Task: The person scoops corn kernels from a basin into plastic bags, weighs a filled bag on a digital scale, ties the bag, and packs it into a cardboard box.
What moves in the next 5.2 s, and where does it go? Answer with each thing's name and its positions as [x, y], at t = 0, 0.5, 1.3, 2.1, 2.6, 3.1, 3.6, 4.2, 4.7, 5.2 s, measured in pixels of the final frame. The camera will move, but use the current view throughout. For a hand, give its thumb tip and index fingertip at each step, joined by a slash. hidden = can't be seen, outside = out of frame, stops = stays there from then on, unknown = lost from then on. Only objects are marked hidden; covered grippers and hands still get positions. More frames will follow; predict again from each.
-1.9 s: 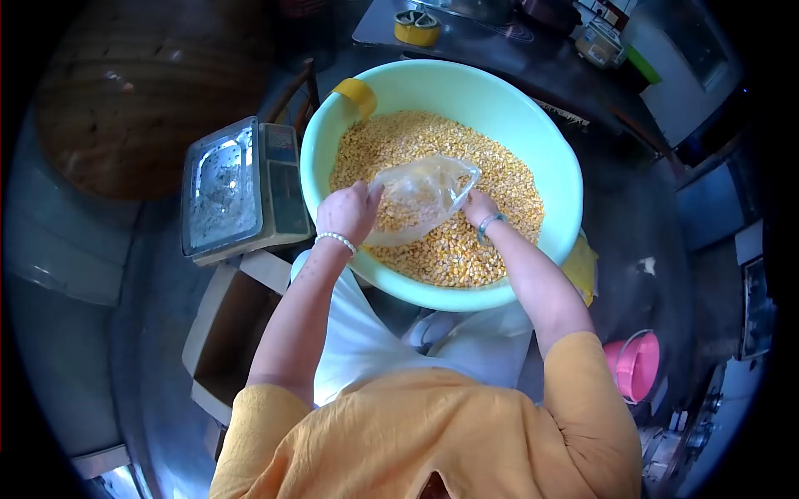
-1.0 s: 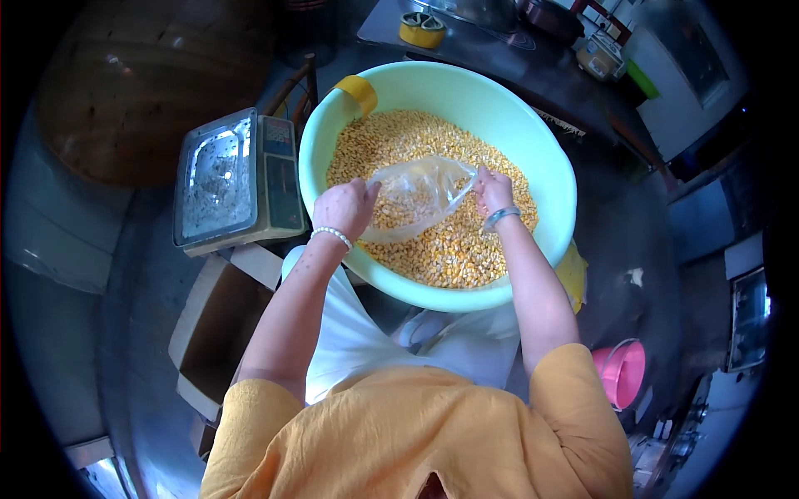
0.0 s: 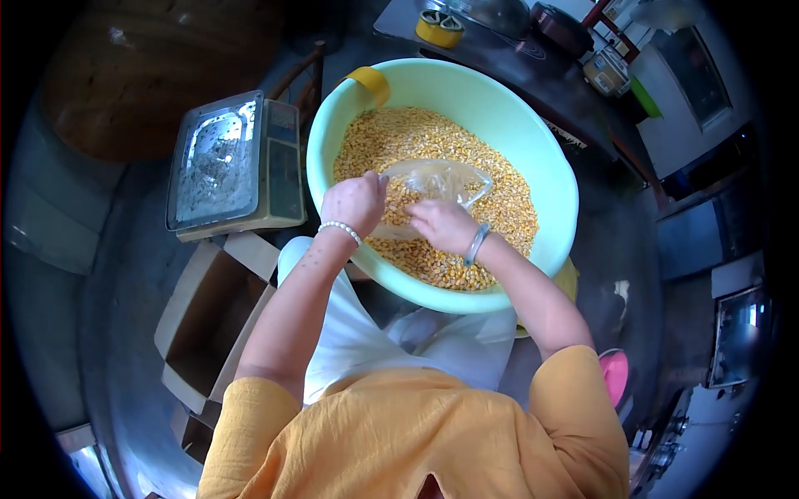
left hand: [383, 178]/[370, 191] [383, 187]/[369, 185] [377, 191]/[372, 168] [360, 179]/[359, 169] [360, 177]/[359, 167] [364, 187]/[362, 171] [372, 187]/[367, 183] stops
right hand: [413, 220]/[410, 216] [493, 159]/[488, 151] [449, 206]/[455, 204] [390, 184]/[395, 202] [378, 182]/[368, 182] [402, 179]/[384, 163] [492, 147]/[489, 142] [439, 162]/[453, 151] [446, 168]/[449, 174] [481, 146]/[481, 153]

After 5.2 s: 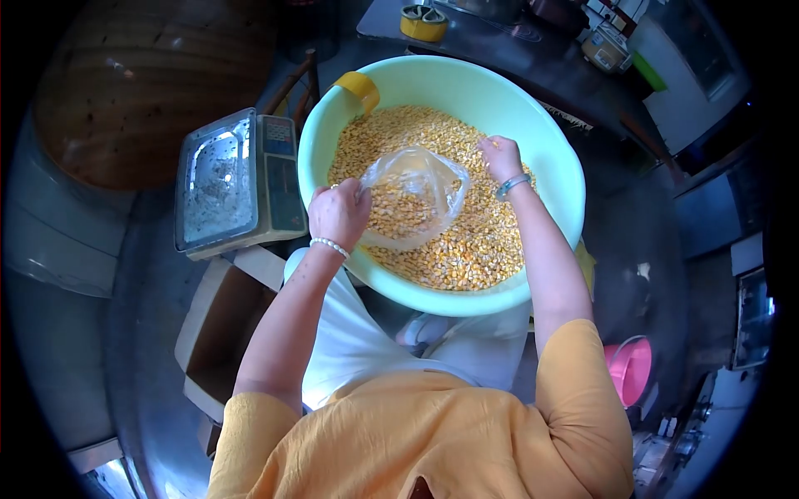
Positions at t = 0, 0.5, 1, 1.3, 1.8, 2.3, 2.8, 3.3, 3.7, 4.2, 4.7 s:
right hand: [477, 139]/[478, 146] [378, 191]/[382, 196] [415, 176]/[414, 176] [414, 237]/[414, 237] [439, 202]/[429, 184] [472, 186]/[482, 174] [457, 198]/[462, 196] [460, 195]/[462, 199] [472, 153]/[470, 166] [380, 182]/[389, 180] [421, 224]/[404, 223]

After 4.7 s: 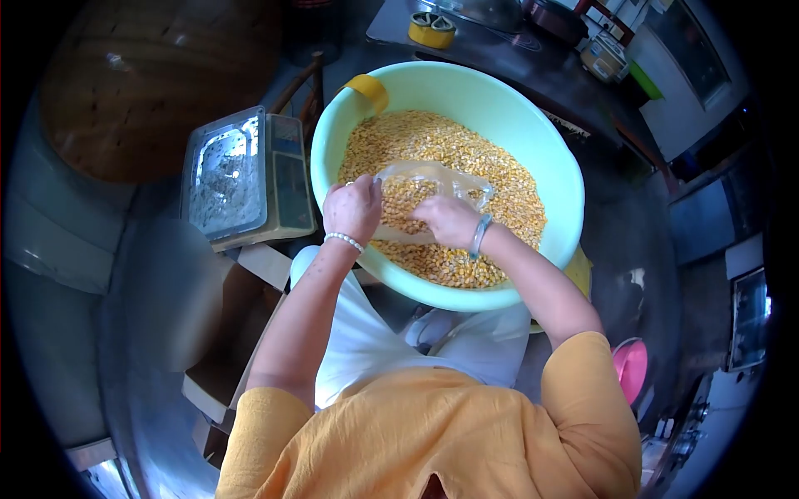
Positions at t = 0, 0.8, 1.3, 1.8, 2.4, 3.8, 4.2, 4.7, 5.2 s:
right hand: [432, 222]/[414, 221] [495, 192]/[494, 183] [509, 206]/[514, 202] [482, 206]/[488, 208] [494, 169]/[497, 176] [444, 256]/[428, 257] [494, 156]/[488, 150] [473, 200]/[483, 193] [472, 205]/[476, 207]

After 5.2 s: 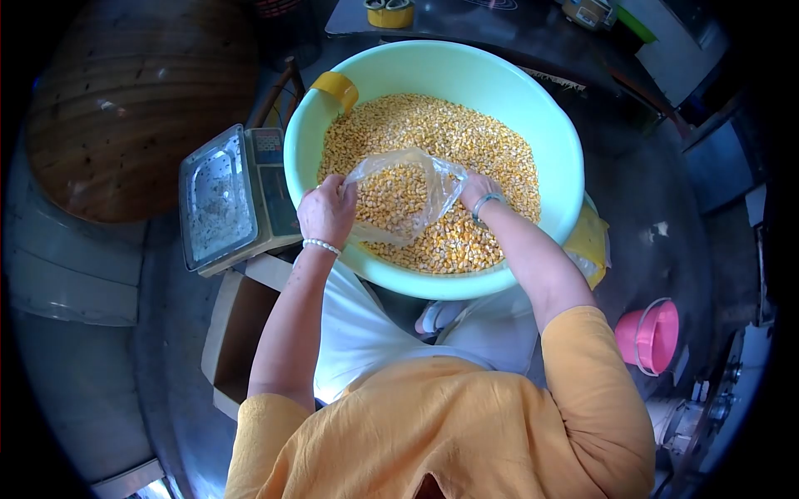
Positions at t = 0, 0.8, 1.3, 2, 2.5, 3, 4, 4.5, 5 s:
right hand: [461, 183]/[467, 183] [466, 137]/[469, 154] [358, 183]/[367, 181] [410, 237]/[397, 240] [471, 148]/[465, 144] [498, 177]/[504, 170] [472, 176]/[480, 183] [475, 149]/[483, 160] [365, 187]/[380, 188]

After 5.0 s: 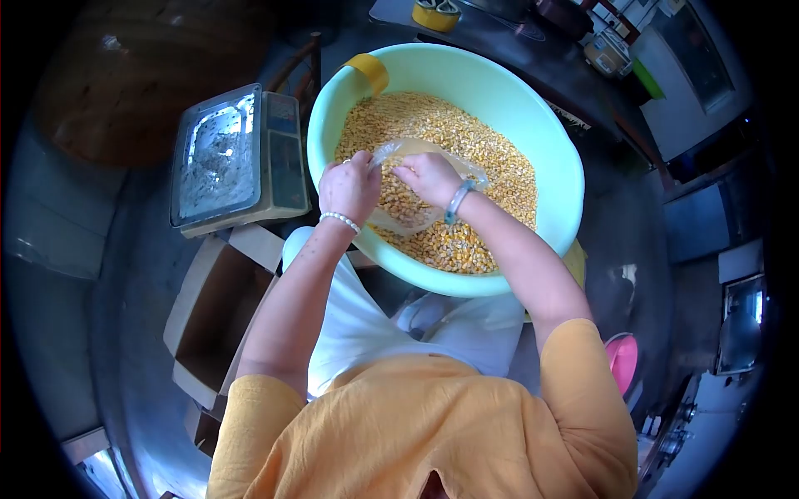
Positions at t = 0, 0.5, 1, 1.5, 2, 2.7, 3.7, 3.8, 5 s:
right hand: [394, 172]/[405, 176] [402, 172]/[407, 176] [440, 226]/[426, 228] [495, 162]/[498, 157] [467, 189]/[474, 185] [473, 187]/[473, 193] [394, 157]/[400, 158] [395, 156]/[398, 157] [473, 172]/[478, 160]

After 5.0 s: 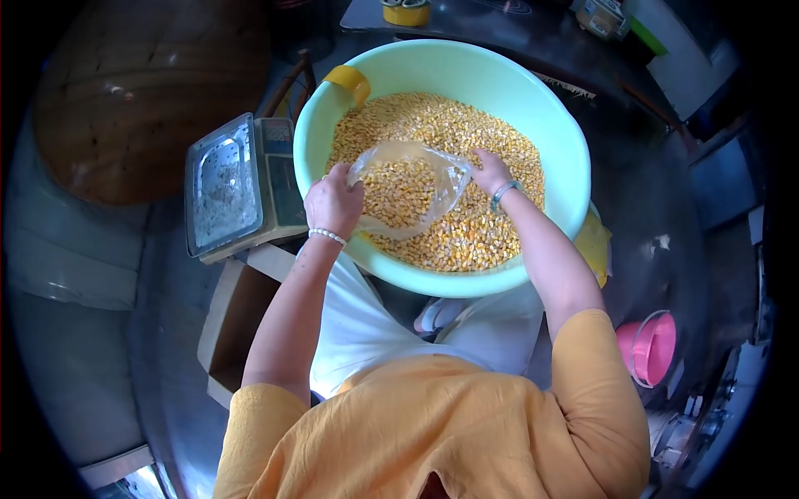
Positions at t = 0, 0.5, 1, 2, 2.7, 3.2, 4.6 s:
left hand: [356, 184]/[348, 170] [345, 182]/[341, 166] [349, 181]/[340, 172] [338, 179]/[336, 171] [345, 183]/[341, 174] [349, 182]/[340, 173] [351, 180]/[341, 173]
right hand: [468, 164]/[473, 151] [453, 181]/[456, 176] [458, 178]/[459, 185] [356, 181]/[366, 179] [416, 153]/[398, 144] [442, 204]/[429, 210] [454, 180]/[462, 186]

